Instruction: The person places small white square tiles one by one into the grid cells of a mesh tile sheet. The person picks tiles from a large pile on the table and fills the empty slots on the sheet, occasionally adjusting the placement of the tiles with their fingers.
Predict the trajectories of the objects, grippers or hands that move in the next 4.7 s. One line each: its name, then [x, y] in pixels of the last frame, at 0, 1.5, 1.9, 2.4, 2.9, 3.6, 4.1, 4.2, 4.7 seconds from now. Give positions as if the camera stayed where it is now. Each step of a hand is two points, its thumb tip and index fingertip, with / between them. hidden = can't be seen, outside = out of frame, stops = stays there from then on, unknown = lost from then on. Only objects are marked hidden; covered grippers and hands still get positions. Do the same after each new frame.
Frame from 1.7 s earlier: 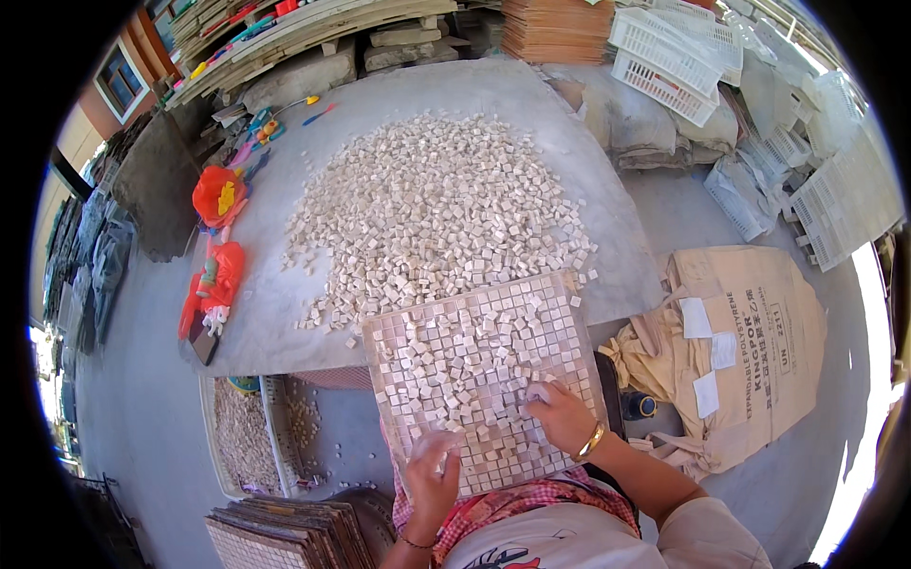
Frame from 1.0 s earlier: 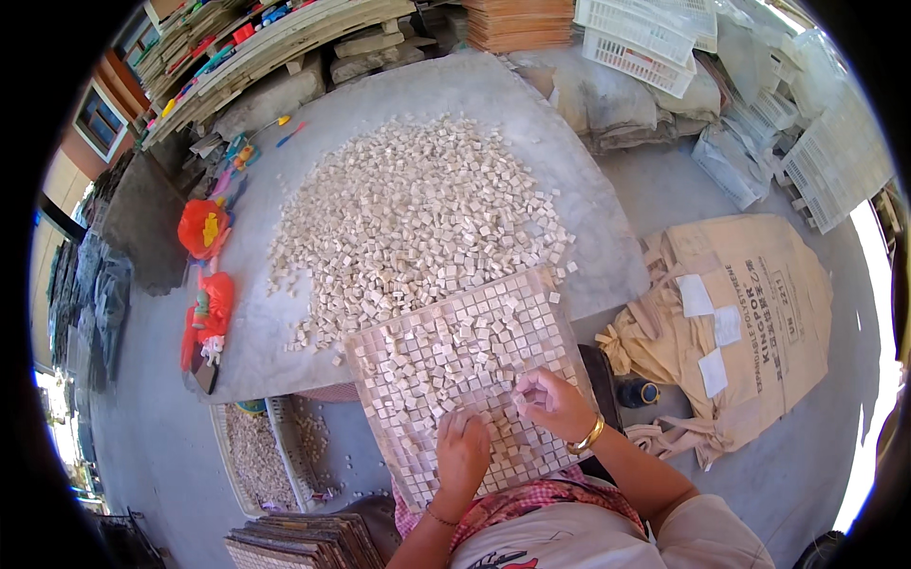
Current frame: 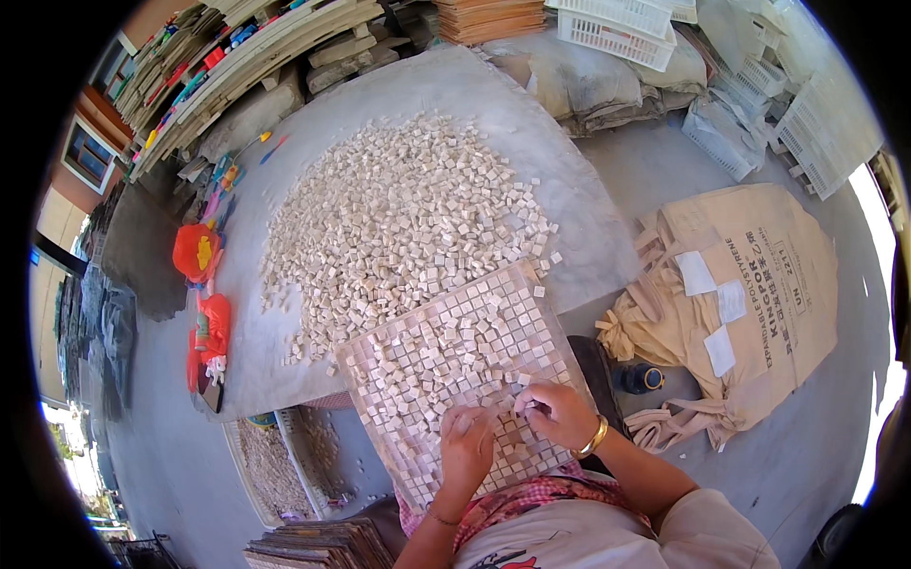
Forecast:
handful of small white square tiles: hidden hidden hidden hidden hidden hidden hidden [502, 462] [460, 479]
left hand: [487, 426]/[493, 415] outside/[642, 566] [508, 455]/[490, 419] [504, 437]/[499, 426] [481, 422]/[479, 417] [488, 420]/[485, 412] [488, 437]/[499, 434] [491, 440]/[506, 440] [442, 458]/[471, 483]
right hand: [534, 411]/[524, 407] [556, 412]/[549, 408] [558, 411]/[553, 408] [558, 413]/[553, 409] [558, 413]/[551, 409] [560, 412]/[552, 409] [529, 445]/[520, 434] [511, 451]/[499, 440] [493, 390]/[496, 382]

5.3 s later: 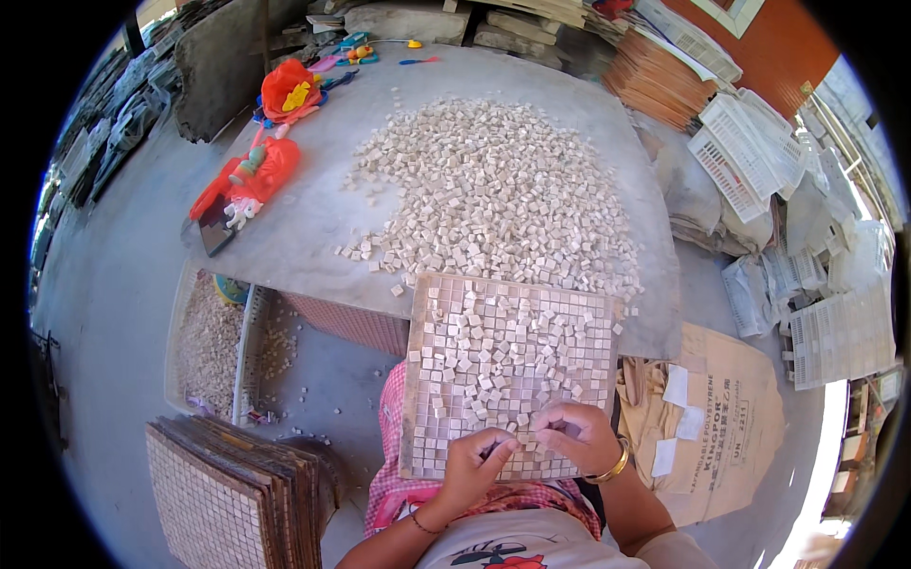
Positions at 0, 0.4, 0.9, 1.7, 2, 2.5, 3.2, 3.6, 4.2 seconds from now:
left hand: [512, 442]/[513, 447] [511, 444]/[508, 443] [518, 446]/[517, 449] [518, 454]/[517, 460] [518, 454]/[517, 462] [522, 456]/[519, 465] [520, 469]/[522, 474] stops
right hand: [543, 433]/[538, 427] [522, 448]/[524, 441] [533, 442]/[532, 439] [530, 455]/[530, 446] [529, 453]/[530, 447] [533, 460]/[529, 449] [536, 469]/[526, 458] [534, 465]/[526, 462] [529, 473]/[526, 464]

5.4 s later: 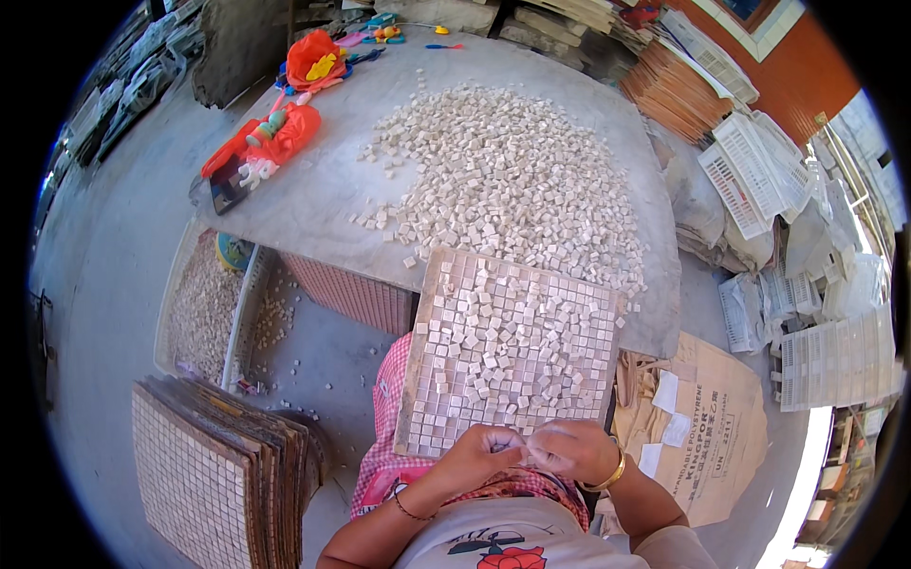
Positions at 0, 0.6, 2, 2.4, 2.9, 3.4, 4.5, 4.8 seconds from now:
handful of small white square tiles: hidden hidden hidden hidden hidden hidden [525, 444] [501, 414]
left hand: [526, 452]/[527, 461] [526, 452]/[529, 458] [526, 449]/[530, 455] [527, 447]/[531, 454] [526, 444]/[529, 452] [526, 446]/[525, 453] [524, 417]/[542, 428] [511, 391]/[518, 396]
right hand: [535, 453]/[533, 442] [538, 458]/[536, 444] [533, 458]/[537, 450] [534, 455]/[538, 447] [535, 450]/[535, 448] [541, 442]/[542, 432] [566, 433]/[563, 415] [565, 381]/[566, 369]

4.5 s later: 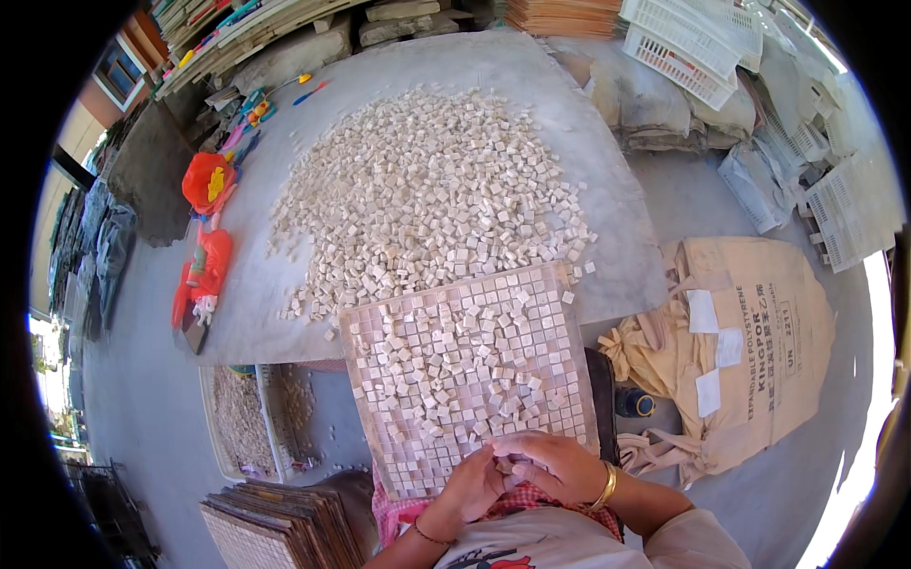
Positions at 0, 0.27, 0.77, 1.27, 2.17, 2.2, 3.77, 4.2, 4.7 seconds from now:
handful of small white square tiles: [503, 465] [465, 445] hidden hidden hidden hidden hidden hidden hidden
left hand: [493, 439]/[519, 443] [468, 419]/[480, 420] [466, 390]/[455, 378] [452, 389]/[453, 381] [475, 371]/[469, 371] [474, 372]/[468, 370] [440, 483]/[443, 487] [517, 478]/[498, 459] [517, 484]/[494, 480]
right hand: [521, 456]/[513, 438] [522, 391]/[518, 378] [495, 374]/[489, 361] [500, 379]/[495, 370] [494, 388]/[493, 379] [493, 391]/[491, 381] [506, 332]/[502, 310] [497, 425]/[490, 404] [527, 372]/[524, 355]

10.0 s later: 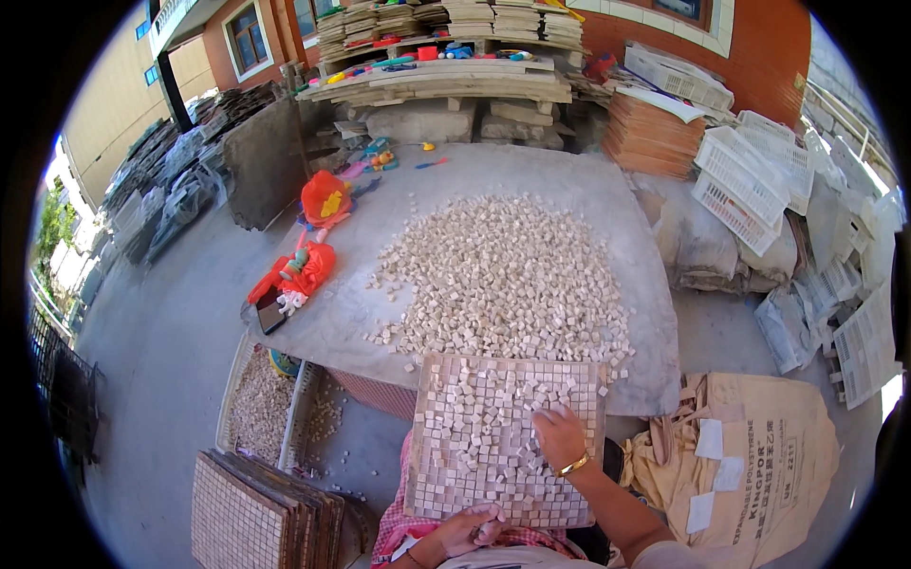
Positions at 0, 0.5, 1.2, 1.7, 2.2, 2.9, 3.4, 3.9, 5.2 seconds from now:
handful of small white square tiles: [477, 531] [478, 530] [480, 518] [482, 513] [500, 503] [507, 494] [504, 500] [484, 515] [472, 515]
right hand: [540, 427]/[535, 418] [540, 421]/[535, 413] [518, 430]/[516, 421] [520, 414]/[517, 411] [522, 420]/[520, 395] [522, 412]/[521, 403] [514, 421]/[511, 415] [494, 502]/[489, 491] [504, 429]/[504, 417]

